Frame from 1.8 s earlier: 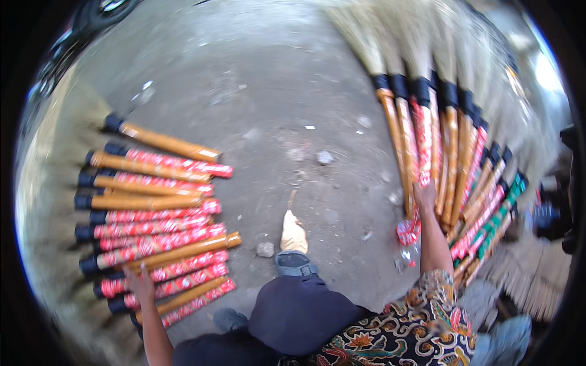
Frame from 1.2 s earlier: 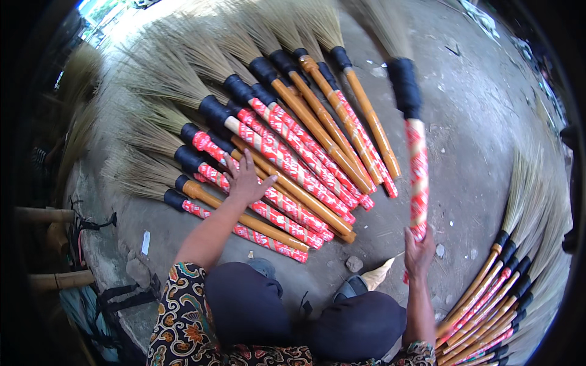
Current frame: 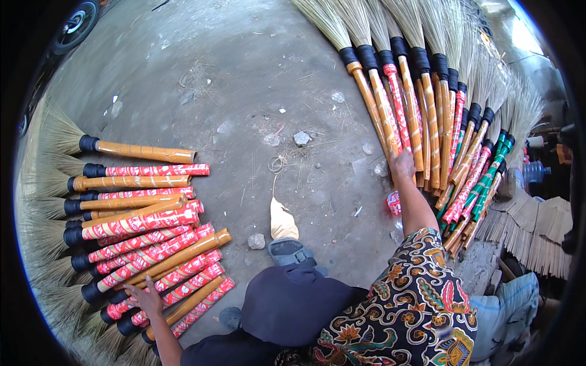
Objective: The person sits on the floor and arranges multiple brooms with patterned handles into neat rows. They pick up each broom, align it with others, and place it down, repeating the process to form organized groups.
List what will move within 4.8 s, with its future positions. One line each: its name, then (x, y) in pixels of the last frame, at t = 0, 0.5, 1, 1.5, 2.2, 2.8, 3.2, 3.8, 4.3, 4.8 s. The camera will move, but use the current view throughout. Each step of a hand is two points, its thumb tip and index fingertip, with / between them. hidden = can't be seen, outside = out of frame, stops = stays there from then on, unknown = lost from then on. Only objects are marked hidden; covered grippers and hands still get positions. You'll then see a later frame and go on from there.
broom with striped orange handle: (377, 84) (347, 61) (92, 129) (85, 197) stops
broom with collared orange handle: (358, 78) (358, 78) (358, 78) (358, 78) (353, 78) (320, 66) (126, 86) (98, 158) stops
left hand: (147, 277)/(124, 285) (152, 277)/(127, 283) (156, 271)/(130, 284) (157, 271)/(130, 283) (150, 277)/(127, 286) (158, 273)/(130, 285) (158, 272)/(131, 285) (159, 274)/(130, 286) (150, 278)/(127, 286) (147, 277)/(123, 285)
right hand: (391, 154)/(405, 149) (361, 154)/(369, 155) (203, 169)/(213, 154) (161, 188)/(152, 172) (380, 150)/(393, 140) (340, 144)/(347, 146) (214, 142)/(224, 130) (158, 164)/(154, 147) (361, 132)/(375, 125) (393, 156)/(405, 152)

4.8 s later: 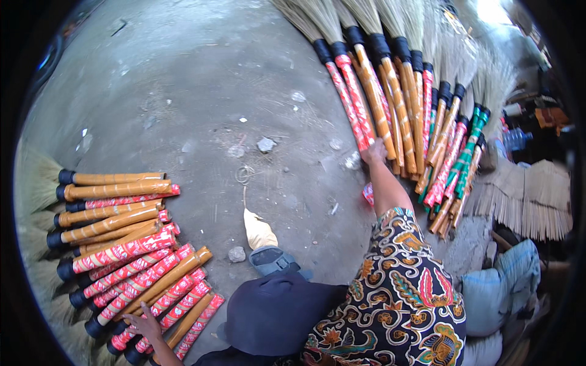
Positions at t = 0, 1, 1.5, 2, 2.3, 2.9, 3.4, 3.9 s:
broom with red patterned handle: (346, 69) (53, 237) (66, 257) (68, 252) stops
broom with striped orange handle: (363, 62) (363, 62) (363, 62) (363, 62) (353, 66) (197, 82) (68, 298) (92, 302)
left hand: (143, 304)/(122, 315) (149, 296)/(127, 312) (150, 296)/(128, 311) (144, 304)/(124, 314) (143, 305)/(124, 315) (153, 299)/(132, 312) (142, 302)/(130, 311) (133, 286)/(108, 283)
right hand: (364, 148)/(377, 142) (144, 216)/(138, 196) (142, 223)/(129, 209) (359, 136)/(377, 126) (366, 143)/(379, 137) (284, 183)/(291, 184) (154, 262)/(142, 239) (175, 237)/(158, 219)

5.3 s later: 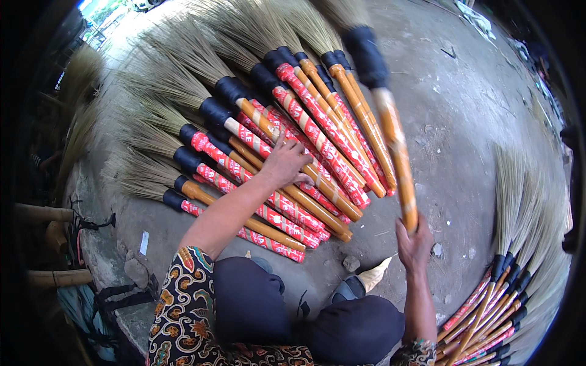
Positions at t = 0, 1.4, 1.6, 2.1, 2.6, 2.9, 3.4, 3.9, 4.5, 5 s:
broom with striped orange handle: (387, 110) (270, 91) stops
broom with orange handle: (489, 293) (485, 290) (482, 270) (421, 175) (204, 168) (191, 185) (191, 195) (193, 195) (195, 194) (190, 196)
broom with red patterned handle: (497, 270) (497, 270) (497, 270) (497, 270) (497, 270) (497, 270) (497, 270) (496, 266) (482, 206) (196, 150)
left hand: (309, 182)/(309, 159) (305, 148)/(309, 128) (309, 153)/(314, 128) (256, 160)/(245, 146) (220, 138)/(188, 145) (198, 167)/(180, 174) (187, 179)/(187, 179) (187, 186)/(184, 186) (203, 194)/(180, 195) (198, 192)/(184, 196)
right hand: (398, 222)/(412, 211) (456, 335)/(467, 333) (451, 313)/(458, 314) (406, 253)/(411, 252) (284, 216)/(287, 189) (320, 233)/(320, 217) (446, 303)/(454, 306) (444, 313)/(452, 317) (436, 283)/(435, 285) (297, 236)/(302, 223)

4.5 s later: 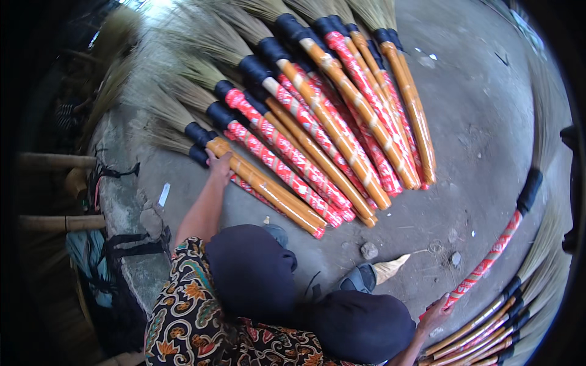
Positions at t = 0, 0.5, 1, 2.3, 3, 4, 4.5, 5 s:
broom with red patterned handle: (512, 226) (219, 103) (219, 145) (218, 152) stops
broom with orange handle: hidden hidden hidden (516, 230) (226, 136) stops
broom with orange handle: hidden hidden hidden hidden hidden hidden (503, 325) (510, 308)
left hand: (231, 152)/(207, 150) (226, 149)/(210, 151) (236, 141)/(200, 136) (230, 146)/(208, 138) (242, 136)/(218, 122) (246, 144)/(222, 131) (250, 146)/(223, 131) (240, 138)/(216, 126)
right hand: (446, 293)/(444, 295) (321, 211)/(329, 198) (354, 211)/(352, 199) (443, 288)/(441, 292) (301, 208)/(301, 185) (446, 337)/(454, 343) (449, 334)/(450, 342) (425, 343)/(426, 345)

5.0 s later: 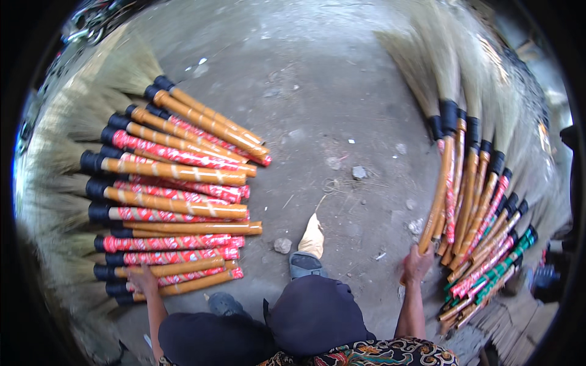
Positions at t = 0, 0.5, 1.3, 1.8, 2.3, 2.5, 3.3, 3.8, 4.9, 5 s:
broom with orange handle: (448, 151) (154, 127) (123, 259) stops
broom with orange handle: hidden hidden hidden (452, 161) (441, 147) (430, 134) (123, 246) stops
broom with red patterned handle: hidden hidden (439, 153) (439, 153) (439, 153) (439, 153) (439, 153) (414, 153) (176, 119) (105, 165)
left hand: (141, 261)/(123, 268) (141, 264)/(128, 269) (141, 252)/(134, 247) (134, 256)/(124, 248) (137, 254)/(126, 248) (143, 254)/(133, 248) (143, 241)/(130, 231) (141, 243)/(132, 234) (152, 243)/(140, 234) (139, 249)/(123, 241)
right hand: (417, 246)/(421, 245) (281, 221)/(286, 208) (334, 178)/(342, 165) (450, 228)/(462, 225) (421, 221)/(426, 225) (404, 230)/(406, 236) (217, 238)/(208, 219) (419, 201)/(432, 198) (282, 204)/(290, 191) (222, 213)/(224, 192)

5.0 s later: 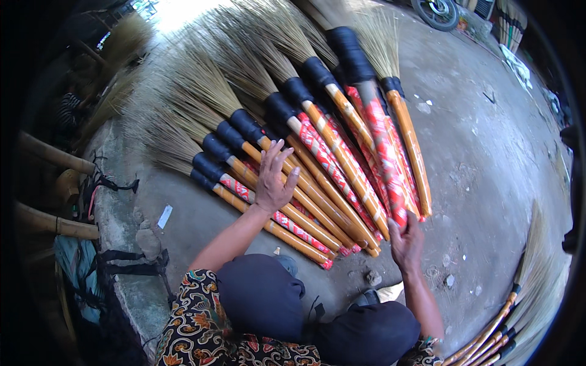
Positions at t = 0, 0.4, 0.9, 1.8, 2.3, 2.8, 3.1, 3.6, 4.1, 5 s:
broom with red patterned handle: (372, 102) (282, 131) (278, 130) stops
broom with collared striped orange handle: (508, 305) (508, 305) (508, 305) (518, 275) (427, 83) (283, 95) stops
broom with collared striped orange handle: (502, 316) (502, 316) (502, 316) (502, 316) (502, 316) (502, 316) (502, 316) (498, 316) (512, 290) (308, 85)
left hand: (298, 171)/(293, 150) (319, 176)/(317, 154) (310, 181)/(316, 162) (315, 190)/(323, 168) (327, 184)/(328, 162) (325, 165)/(329, 147) (314, 147)/(321, 134) (312, 148)/(316, 134) (325, 168)/(330, 147) (349, 157)/(355, 137)
right hand: (390, 223)/(401, 212) (386, 215)/(397, 201) (449, 338)/(456, 345) (442, 331)/(440, 335) (418, 261)/(426, 257) (387, 228)/(401, 213) (446, 318)/(453, 324) (434, 359)/(439, 365) (453, 333)/(454, 336) (380, 213)/(393, 194)

